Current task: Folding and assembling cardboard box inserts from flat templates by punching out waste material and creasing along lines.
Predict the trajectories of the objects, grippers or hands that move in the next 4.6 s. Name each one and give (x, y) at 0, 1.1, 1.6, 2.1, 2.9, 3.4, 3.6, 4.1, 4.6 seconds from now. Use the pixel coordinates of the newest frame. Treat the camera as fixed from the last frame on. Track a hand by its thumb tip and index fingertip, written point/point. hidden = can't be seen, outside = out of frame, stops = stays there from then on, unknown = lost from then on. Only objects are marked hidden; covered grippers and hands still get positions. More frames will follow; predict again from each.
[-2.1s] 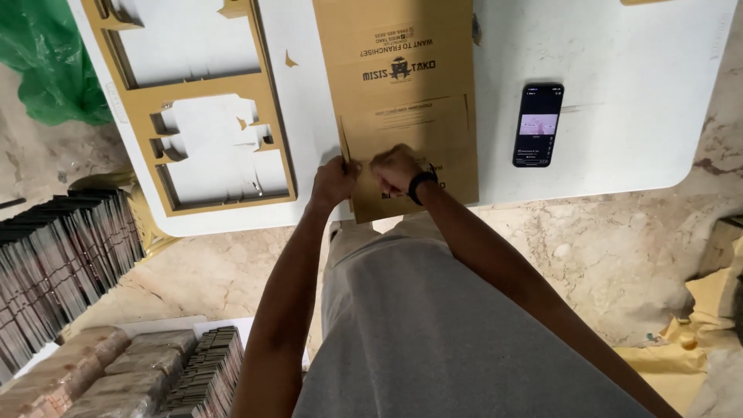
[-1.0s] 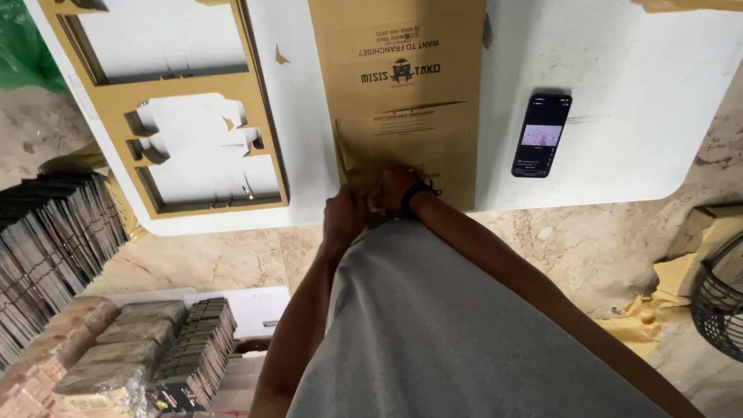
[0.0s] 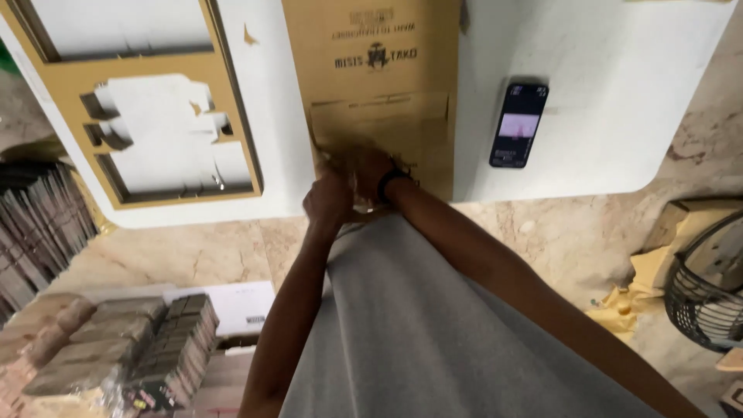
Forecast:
left hand: (343, 184)/(324, 172) (337, 167)/(321, 169) (335, 167)/(338, 183) (333, 165)/(326, 178) (334, 150)/(331, 160) (360, 172)/(342, 162) (329, 149)/(320, 156) (357, 190)/(333, 182) (366, 192)/(324, 147)
right hand: (336, 168)/(347, 168) (342, 173)/(350, 182) (352, 168)/(355, 179) (337, 169)/(355, 181) (350, 182)/(367, 186) (358, 159)/(359, 169) (346, 169)/(353, 179) (454, 173)/(469, 176) (433, 167)/(432, 167)

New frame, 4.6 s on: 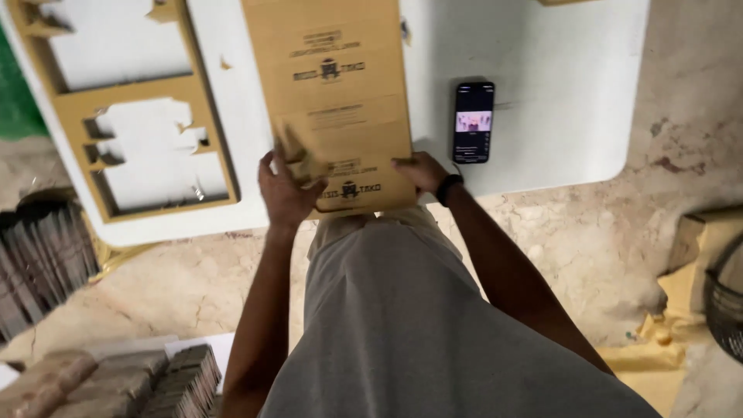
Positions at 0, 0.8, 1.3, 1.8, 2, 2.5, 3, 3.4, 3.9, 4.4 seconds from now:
left hand: (325, 186)/(280, 143) (399, 161)/(357, 108) (396, 161)/(361, 108) (390, 160)/(363, 109) (386, 160)/(368, 111) (382, 159)/(370, 113) (388, 156)/(370, 111) (388, 162)/(369, 111) (372, 175)/(368, 115) (365, 218)/(363, 192)
right hand: (391, 163)/(395, 167) (409, 166)/(410, 168) (390, 156)/(404, 169) (389, 150)/(397, 168) (386, 150)/(397, 163) (389, 150)/(385, 162) (390, 145)/(387, 163) (406, 149)/(399, 164) (401, 180)/(403, 178) (411, 165)/(409, 163)

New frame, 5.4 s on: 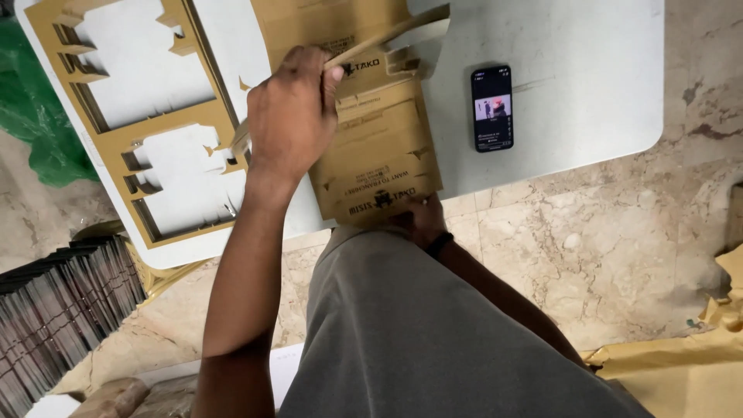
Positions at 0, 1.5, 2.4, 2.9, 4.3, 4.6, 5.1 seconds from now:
printed die-cut cardboard sheet: (342, 41) (362, 26) outside (338, 1) (347, 99) stops
printed cardboard box blank: (371, 157) outside stops
left hand: (336, 63)/(320, 70) (370, 120)/(367, 113) unknown
right hand: (397, 200)/(405, 186) outside (455, 112)/(485, 99) (437, 126)/(451, 133) (400, 161)/(417, 143) (391, 159)/(419, 142) (420, 218)/(407, 162)

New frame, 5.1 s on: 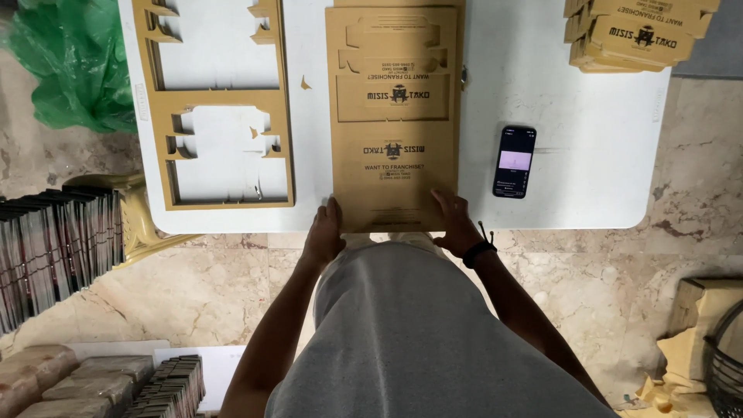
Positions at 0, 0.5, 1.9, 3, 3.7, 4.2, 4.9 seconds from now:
printed die-cut cardboard sheet: (395, 122) (394, 125) (384, 121) (392, 135) stops
left hand: (342, 241)/(331, 198) (348, 209)/(334, 204) (349, 204)/(340, 220) (357, 227)/(364, 232) (402, 221)/(392, 223) (392, 225)/(386, 237) (400, 234)/(394, 245)
right hand: (431, 241)/(432, 188) (440, 231)/(442, 194) (344, 203)/(353, 210) (385, 227)/(397, 227) (390, 217)/(403, 225) (394, 227)/(410, 227) (428, 223)/(436, 232)

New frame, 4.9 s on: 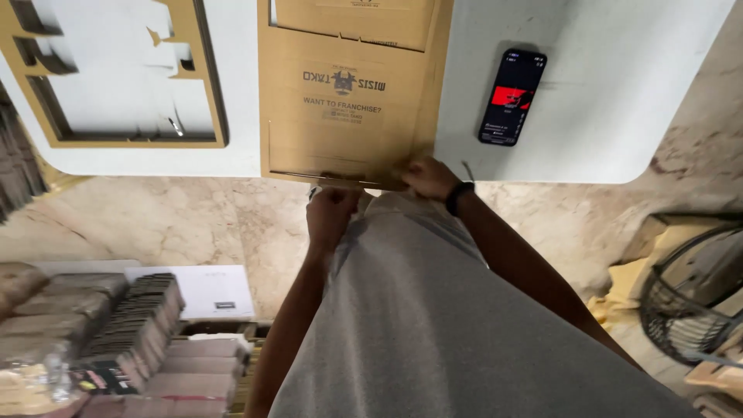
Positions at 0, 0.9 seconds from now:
printed die-cut cardboard sheet: (348, 58) (350, 43)
left hand: (360, 191)/(354, 201) (335, 113)/(330, 81)
right hand: (397, 176)/(406, 185) (404, 185)/(397, 203)

